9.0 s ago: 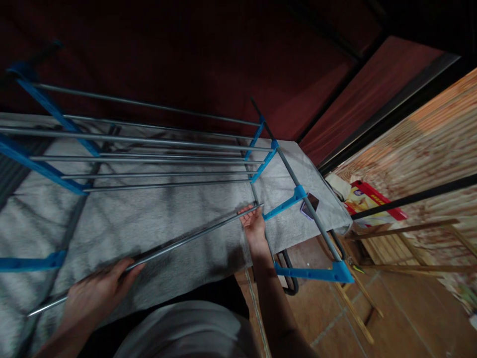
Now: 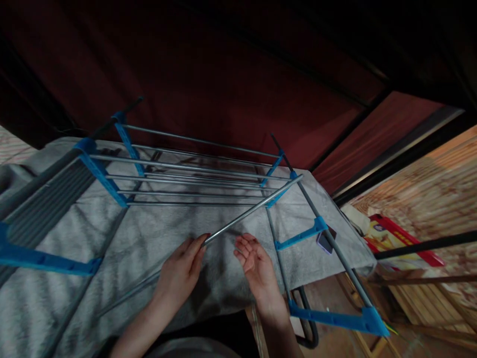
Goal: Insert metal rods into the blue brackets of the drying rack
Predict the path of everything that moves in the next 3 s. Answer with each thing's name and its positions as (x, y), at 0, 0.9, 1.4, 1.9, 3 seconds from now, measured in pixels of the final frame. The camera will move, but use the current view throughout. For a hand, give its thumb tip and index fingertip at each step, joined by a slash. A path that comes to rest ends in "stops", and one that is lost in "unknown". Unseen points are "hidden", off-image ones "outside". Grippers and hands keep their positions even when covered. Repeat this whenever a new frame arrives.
silver metal rod: (209, 240) (217, 249) (213, 255) (211, 262) (198, 268)
left hand: (203, 249)/(210, 238) (190, 272)/(190, 265) (181, 282)/(183, 272) (177, 287)/(180, 276) (139, 290)/(152, 284)
right hand: (250, 243)/(247, 239) (271, 216)/(274, 218) (278, 218)/(276, 217) (280, 224)/(283, 222) (268, 250)/(269, 252)

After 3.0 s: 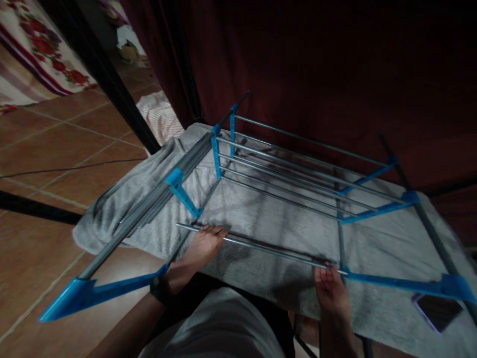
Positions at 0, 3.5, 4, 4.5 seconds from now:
silver metal rod: (255, 246) (265, 244) stops
left hand: (216, 240)/(223, 239) (232, 241)/(249, 236) unknown
right hand: (328, 265)/(328, 266) (339, 276)/(339, 270) stops

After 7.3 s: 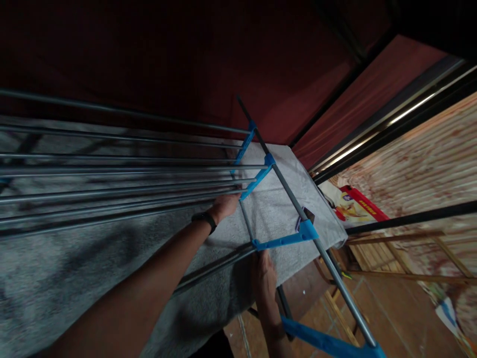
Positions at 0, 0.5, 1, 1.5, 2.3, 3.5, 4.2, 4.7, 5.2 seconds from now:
silver metal rod: (181, 286) (181, 286) (147, 309) (137, 317) (144, 307) (159, 297) (159, 299) (155, 297) (136, 316)
drying rack with blue brackets: (175, 199) (164, 203) (162, 203) (162, 203) (162, 203) (161, 204) (164, 202) (158, 204) (154, 205)
left hand: (236, 201)/(245, 192) (203, 254)/(210, 238) (100, 348)/(132, 302) outside/(115, 323) (82, 355)/(105, 323) (91, 348)/(117, 329) (97, 350)/(121, 326) (103, 338)/(117, 317) (110, 335)/(123, 326)
right hand: (259, 257)/(255, 255) (257, 255)/(256, 253) (198, 295)/(194, 280) (186, 297)/(182, 285) (185, 291)/(178, 286) (254, 270)/(252, 260) (257, 255)/(254, 251) (256, 258)/(255, 260) (258, 265)/(258, 260)

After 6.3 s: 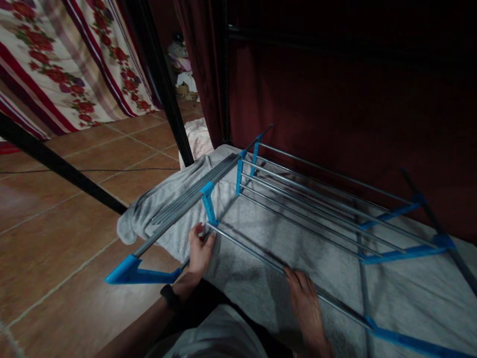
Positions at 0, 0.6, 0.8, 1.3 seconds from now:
left hand: (211, 232)/(204, 226) (217, 221)/(216, 219) stops

